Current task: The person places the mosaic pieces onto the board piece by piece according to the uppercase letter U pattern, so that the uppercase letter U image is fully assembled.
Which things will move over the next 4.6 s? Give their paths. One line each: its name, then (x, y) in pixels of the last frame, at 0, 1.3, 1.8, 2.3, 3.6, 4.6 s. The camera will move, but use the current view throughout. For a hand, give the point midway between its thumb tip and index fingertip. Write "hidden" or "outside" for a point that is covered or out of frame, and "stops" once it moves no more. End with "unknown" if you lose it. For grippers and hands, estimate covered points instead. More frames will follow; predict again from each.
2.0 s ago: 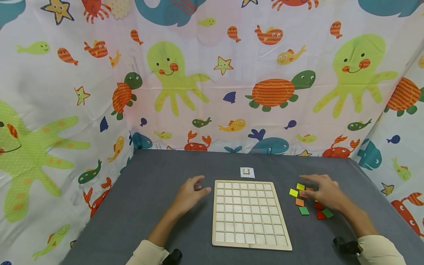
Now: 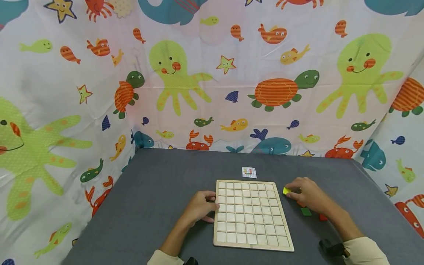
yellow square tile: (287, 191) (248, 188) (239, 190) (233, 192) (230, 192) (230, 192)
right hand: (285, 191) (249, 188) (240, 189) (234, 191) (232, 190) (267, 187)

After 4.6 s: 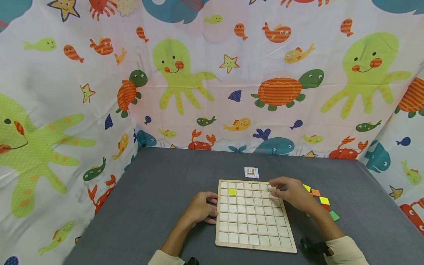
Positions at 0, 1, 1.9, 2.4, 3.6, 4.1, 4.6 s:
yellow square tile: (307, 188) (307, 188) (304, 190) (303, 190) (281, 186) (268, 187) (255, 189)
right hand: (270, 188) (299, 185) (305, 189) (304, 189) (281, 186) (268, 187) (256, 188)

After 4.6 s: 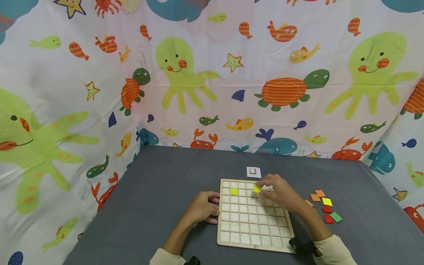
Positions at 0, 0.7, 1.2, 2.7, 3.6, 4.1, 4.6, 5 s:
yellow square tile: (257, 189) (243, 193) (237, 196) (234, 199) stops
right hand: (258, 188) (244, 193) (239, 195) (240, 195) (273, 193) (293, 194) (310, 195) (323, 196)

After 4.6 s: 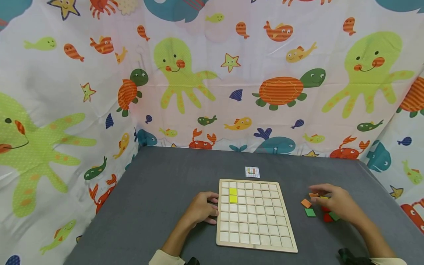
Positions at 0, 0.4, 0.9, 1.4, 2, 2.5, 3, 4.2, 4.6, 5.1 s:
yellow square tile: (324, 198) (324, 198) (325, 200) (327, 200) (323, 198) (308, 196) (290, 194) (252, 196) (243, 200) (236, 204)
right hand: (309, 194) (321, 195) (326, 196) (326, 199) (323, 197) (307, 196) (288, 194) (254, 195) (244, 198) (237, 202)

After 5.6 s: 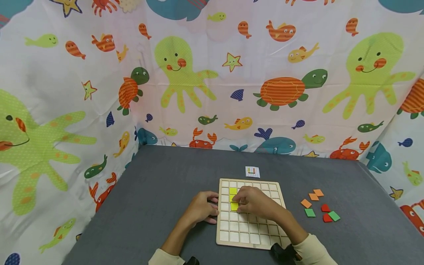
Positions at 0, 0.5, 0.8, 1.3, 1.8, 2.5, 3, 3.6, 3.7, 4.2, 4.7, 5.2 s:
red quarter-circle tile: (326, 208) (326, 208) (326, 208) (326, 208) hidden hidden hidden (324, 209) (324, 208) (322, 207) (314, 205) (296, 202)
right hand: (235, 205) (235, 205) (239, 203) (255, 199) (277, 198) (305, 201) (320, 202) (319, 203) (319, 203) (319, 205) (312, 204) (294, 202)

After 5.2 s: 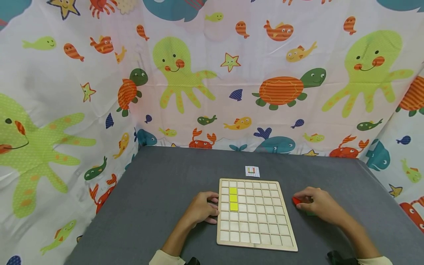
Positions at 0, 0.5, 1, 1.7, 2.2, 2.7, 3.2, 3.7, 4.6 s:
red quarter-circle tile: (296, 201) (276, 200) (259, 201) (243, 209) (235, 213) stops
right hand: (294, 201) (275, 200) (258, 201) (241, 208) (235, 213) (235, 213) (236, 213) (248, 210) (278, 205)

